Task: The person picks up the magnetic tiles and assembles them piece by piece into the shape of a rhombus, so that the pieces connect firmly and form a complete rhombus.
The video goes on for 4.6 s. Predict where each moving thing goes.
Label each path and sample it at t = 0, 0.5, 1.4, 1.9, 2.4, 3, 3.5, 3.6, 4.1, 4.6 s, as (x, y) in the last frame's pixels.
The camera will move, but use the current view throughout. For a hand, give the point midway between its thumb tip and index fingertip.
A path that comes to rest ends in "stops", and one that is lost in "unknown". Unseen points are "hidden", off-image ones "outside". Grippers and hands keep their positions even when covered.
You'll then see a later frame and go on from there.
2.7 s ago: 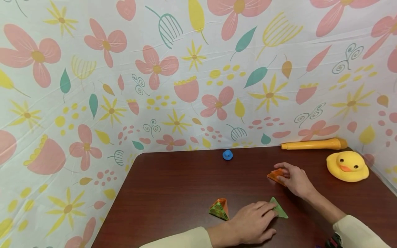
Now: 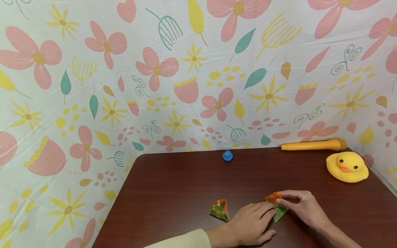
purple triangular magnetic tile: hidden hidden hidden hidden hidden hidden (320, 244) (319, 243) (318, 240) (312, 237)
right hand: (282, 198) (283, 199) (289, 197) (314, 210) (324, 231) (324, 242) (324, 242) (322, 241) (319, 239) (315, 233)

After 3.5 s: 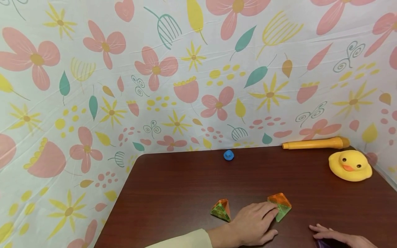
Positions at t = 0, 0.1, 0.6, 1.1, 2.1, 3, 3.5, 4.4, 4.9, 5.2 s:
purple triangular magnetic tile: (323, 244) (322, 242) (321, 240) (315, 238) (298, 223) (283, 214) stops
right hand: (327, 242) (325, 241) (322, 239) (318, 233) (305, 220) (293, 210) (292, 209) stops

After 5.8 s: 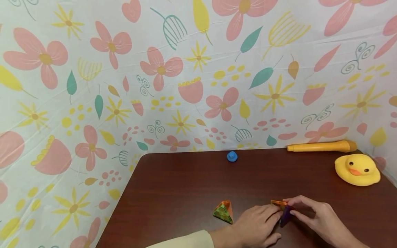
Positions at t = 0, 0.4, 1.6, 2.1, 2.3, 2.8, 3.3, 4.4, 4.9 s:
orange triangular magnetic tile: (280, 203) (281, 203) (280, 203) (279, 203) (278, 203) (276, 202) (269, 202) (255, 203) (252, 202)
green triangular magnetic tile: (282, 211) hidden (278, 211) (276, 210) (275, 210) (273, 210) (266, 210) (252, 210) (249, 210)
purple triangular magnetic tile: (285, 216) (287, 215) (287, 215) (286, 215) (284, 215) (281, 214) (274, 214) (259, 214) (257, 214)
green and orange magnetic tile pyramid: (224, 211) (224, 211) (224, 211) (224, 211) (224, 211) (224, 211) (226, 211) (237, 211) (239, 210)
right hand: (296, 208) (292, 213) (284, 214) (281, 213) (281, 213) (281, 212) (274, 211) (259, 210) (256, 211)

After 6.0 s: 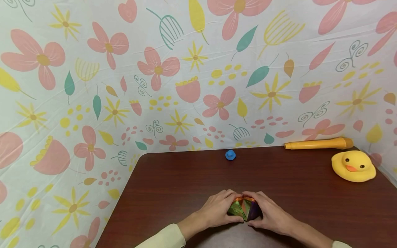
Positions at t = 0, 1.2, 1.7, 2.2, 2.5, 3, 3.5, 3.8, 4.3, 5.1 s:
right hand: (250, 207) (262, 207) (261, 206) (258, 206) (251, 209) (248, 209) stops

